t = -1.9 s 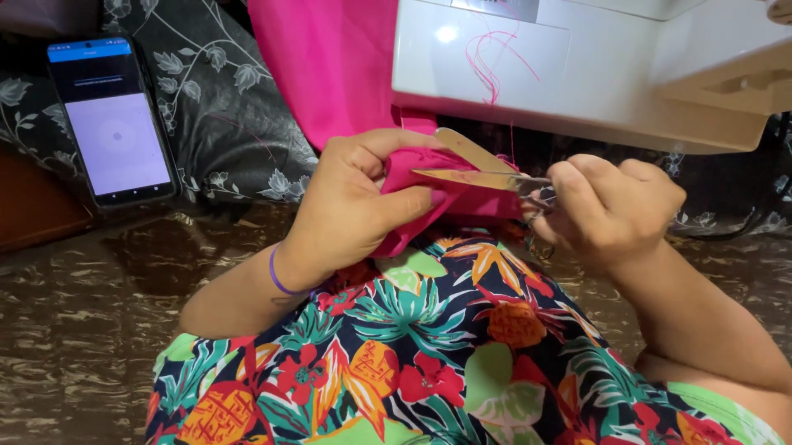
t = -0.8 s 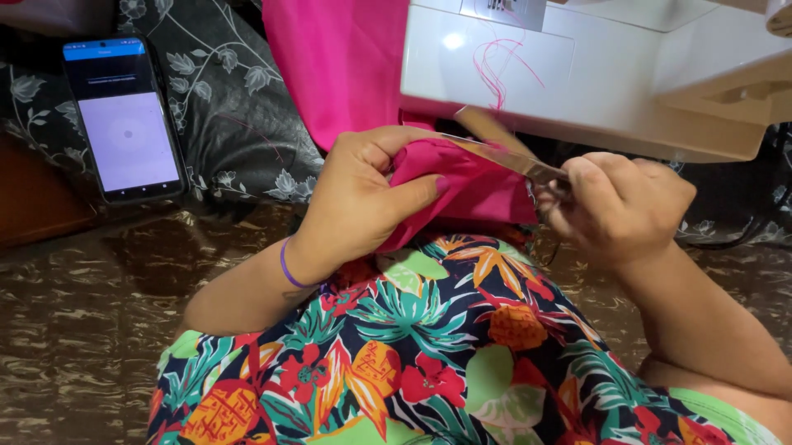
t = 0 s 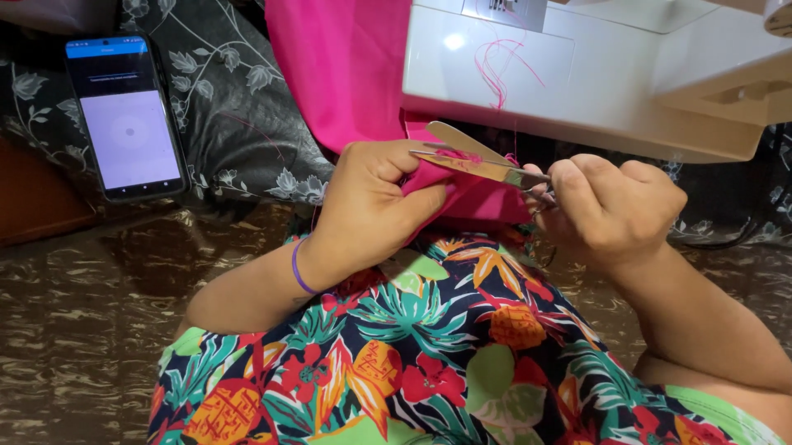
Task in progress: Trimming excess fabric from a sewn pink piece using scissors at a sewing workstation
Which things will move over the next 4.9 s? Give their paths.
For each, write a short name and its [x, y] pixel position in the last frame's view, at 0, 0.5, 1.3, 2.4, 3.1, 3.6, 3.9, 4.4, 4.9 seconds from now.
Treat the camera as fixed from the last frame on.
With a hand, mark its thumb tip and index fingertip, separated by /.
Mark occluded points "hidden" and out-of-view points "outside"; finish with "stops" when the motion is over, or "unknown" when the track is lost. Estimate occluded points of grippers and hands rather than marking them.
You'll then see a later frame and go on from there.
metal scissors: [510, 174] [512, 177] [489, 153] [481, 189] [512, 180] [517, 177] [520, 177] [528, 157] [513, 158]
sewn pink fabric: [386, 119] [383, 121] [378, 122] [361, 112] [370, 106] [366, 110] [365, 112] [362, 114] [372, 118]
left hand: [449, 183]/[479, 166] [432, 188]/[486, 166] [425, 191]/[460, 169] [417, 185]/[414, 175] [457, 180]/[441, 96] [458, 177]/[440, 92] [453, 175]/[439, 92] [450, 171]/[447, 116] [446, 192]/[416, 188]
right hand: [539, 173]/[559, 179] [538, 167]/[565, 184] [485, 196]/[488, 178] [521, 198]/[529, 175] [540, 175]/[562, 171] [548, 167]/[566, 175] [553, 160]/[571, 179] [524, 184]/[551, 179] [511, 204]/[512, 191]

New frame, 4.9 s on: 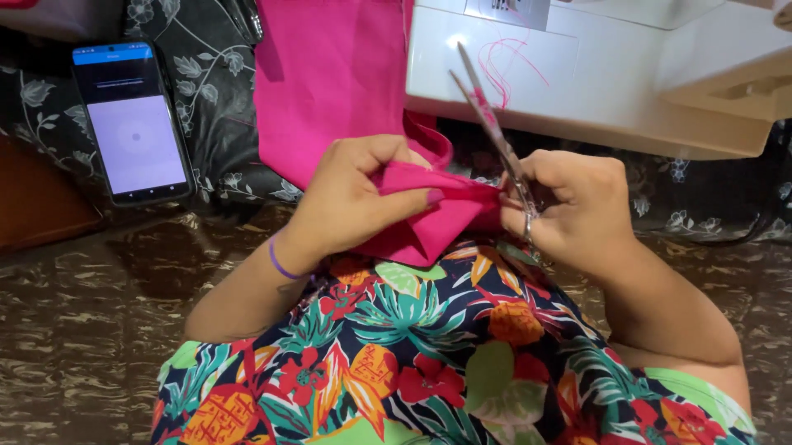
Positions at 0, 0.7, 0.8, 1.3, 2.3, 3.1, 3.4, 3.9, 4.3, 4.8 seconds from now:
metal scissors: [510, 161] [499, 186] [501, 187] [505, 187] [510, 182] [512, 175] [514, 174] [526, 168] [505, 178] [507, 176]
left hand: [443, 195]/[413, 192] [440, 185]/[419, 172] [442, 188]/[405, 182] [439, 191]/[406, 189] [435, 185]/[450, 150] [438, 197]/[466, 164] [443, 196]/[464, 163] [434, 184]/[442, 155] [423, 191]/[456, 164] [427, 190]/[464, 164]
right hand: [508, 207]/[510, 194] [497, 214]/[541, 176] [503, 215]/[543, 175] [529, 197]/[552, 176] [522, 197]/[552, 178] [532, 159]/[563, 170] [539, 154]/[566, 175] [540, 182]/[570, 164] [517, 171]/[552, 169] [532, 154]/[561, 170]

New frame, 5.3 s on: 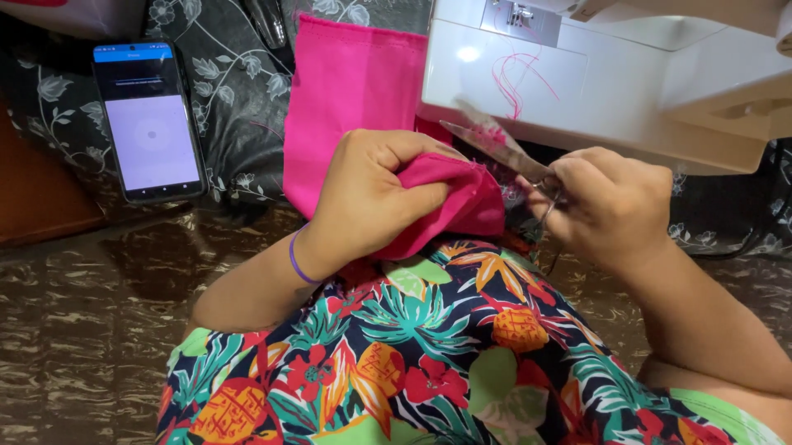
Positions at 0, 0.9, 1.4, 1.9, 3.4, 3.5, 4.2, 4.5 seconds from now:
metal scissors: [526, 166] [527, 166] [507, 188] [511, 188] [525, 178] [524, 178] [535, 166] [524, 176]
sewn pink fabric: [381, 124] [394, 172] [415, 174] [417, 177] [427, 191] [426, 191] [432, 194] [434, 197]
left hand: [444, 183]/[469, 171] [418, 196]/[377, 178] [412, 189]/[408, 175] [401, 191]/[399, 184] [411, 194]/[456, 113] [409, 195]/[458, 114] [425, 185]/[451, 120] [437, 181]/[436, 110]
right hand: [527, 178]/[557, 179] [519, 218]/[520, 204] [526, 204]/[553, 177] [522, 207]/[559, 176] [549, 185]/[576, 170] [551, 179]/[577, 171] [556, 156]/[584, 172] [547, 185]/[575, 172]

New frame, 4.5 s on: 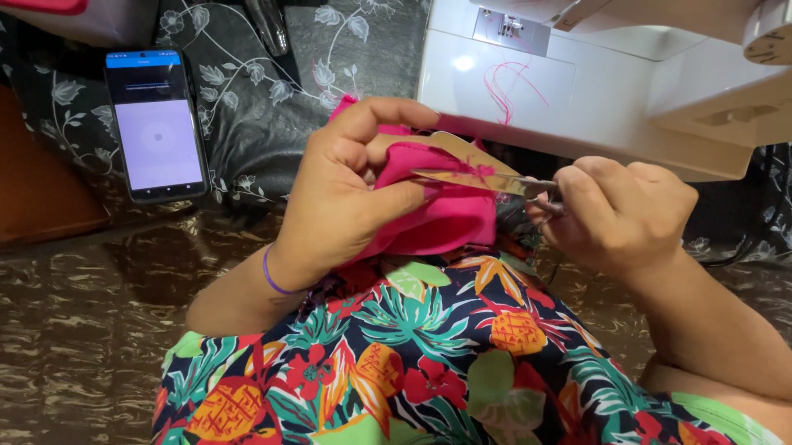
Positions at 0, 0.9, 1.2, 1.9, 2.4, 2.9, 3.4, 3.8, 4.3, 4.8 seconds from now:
metal scissors: [519, 185] [527, 160] [512, 183] [506, 176] [513, 163] [491, 162] [526, 155] [519, 164] [521, 179] [504, 195]
sewn pink fabric: [431, 205] [434, 196] [438, 195] [441, 196] [443, 192] [435, 203] [397, 206] [413, 205] [418, 201] [427, 189]
left hand: [433, 190]/[433, 123] [443, 173]/[436, 118] [442, 170]/[444, 121] [426, 166]/[415, 65] [434, 150]/[419, 64] [440, 179]/[440, 139] [386, 184]/[329, 183] [395, 156]/[363, 169] [405, 150]/[415, 174] [438, 192]/[431, 163]
right hand: [540, 195]/[568, 183] [542, 168]/[567, 175] [521, 201]/[554, 182] [529, 176]/[553, 180] [533, 170]/[551, 182] [490, 205]/[498, 194] [520, 210]/[525, 212] [505, 217]/[525, 221] [506, 225]/[522, 230] [498, 217]/[541, 194]

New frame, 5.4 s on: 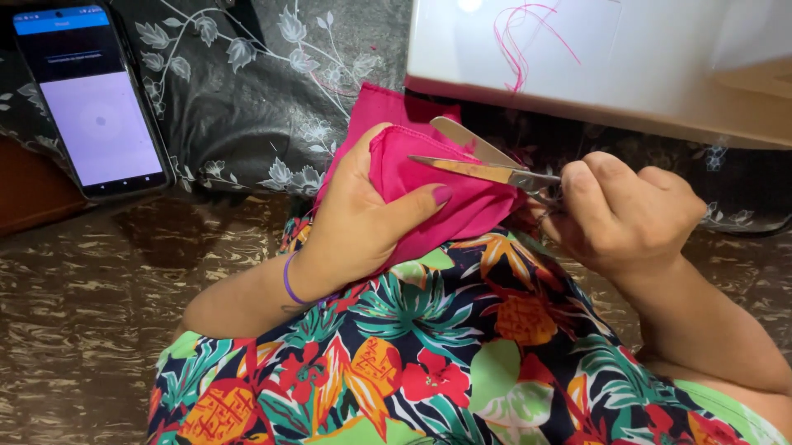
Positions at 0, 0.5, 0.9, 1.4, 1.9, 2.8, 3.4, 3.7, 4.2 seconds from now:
metal scissors: [520, 178] [528, 175] [520, 182] [528, 175] [537, 167] [533, 164] [543, 151] [535, 156] [530, 156]
sewn pink fabric: [427, 178] [430, 177] [436, 202] [444, 209] [444, 203] [447, 207] [452, 201] [453, 193] [452, 194]
left hand: [445, 188]/[433, 142] [447, 185]/[431, 145] [447, 187]/[457, 138] [455, 186]/[469, 153] [452, 180]/[468, 152] [458, 183]/[476, 150] [458, 175]/[476, 147] [451, 164]/[460, 135] [436, 167]/[455, 132]
right hand: [542, 216]/[576, 172] [546, 166]/[580, 182] [551, 206]/[578, 178] [554, 176]/[587, 173] [568, 154]/[592, 175] [572, 158]/[595, 160] [580, 134]/[598, 158] [549, 178]/[596, 158] [563, 157]/[587, 157]

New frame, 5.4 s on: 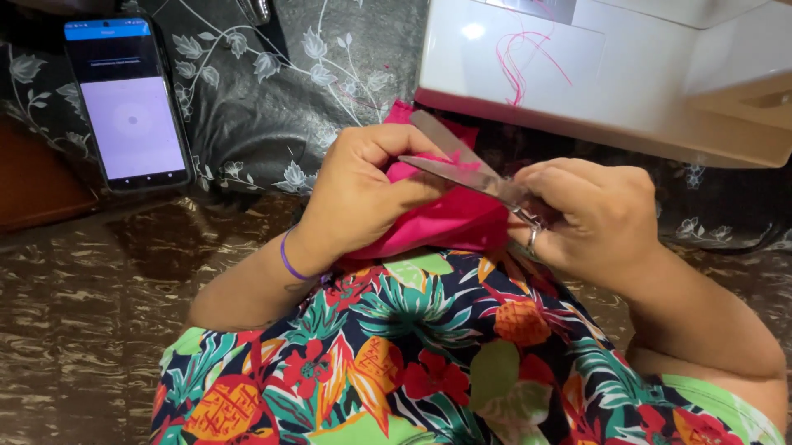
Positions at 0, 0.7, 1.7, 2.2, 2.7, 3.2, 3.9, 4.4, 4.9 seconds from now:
metal scissors: [504, 189] [519, 182] [545, 190] [554, 190] [561, 182] [550, 181] [565, 173] [548, 179] [546, 175]
sewn pink fabric: [448, 208] [437, 197] [469, 206] [475, 207] [479, 200] [482, 207] [484, 205] [485, 208] [486, 212]
left hand: [441, 186]/[450, 171] [421, 178]/[387, 160] [439, 196]/[436, 179] [441, 199]/[439, 180] [463, 183]/[480, 126] [478, 188]/[482, 107] [480, 186]/[484, 112] [487, 185]/[490, 147] [490, 188]/[495, 150]
right hand: [510, 206]/[522, 193] [533, 209]/[536, 189] [575, 201]/[601, 182] [593, 176]/[613, 193] [577, 204]/[614, 187] [580, 185]/[603, 177] [591, 162]/[616, 182] [583, 186]/[601, 180] [582, 170]/[603, 179]

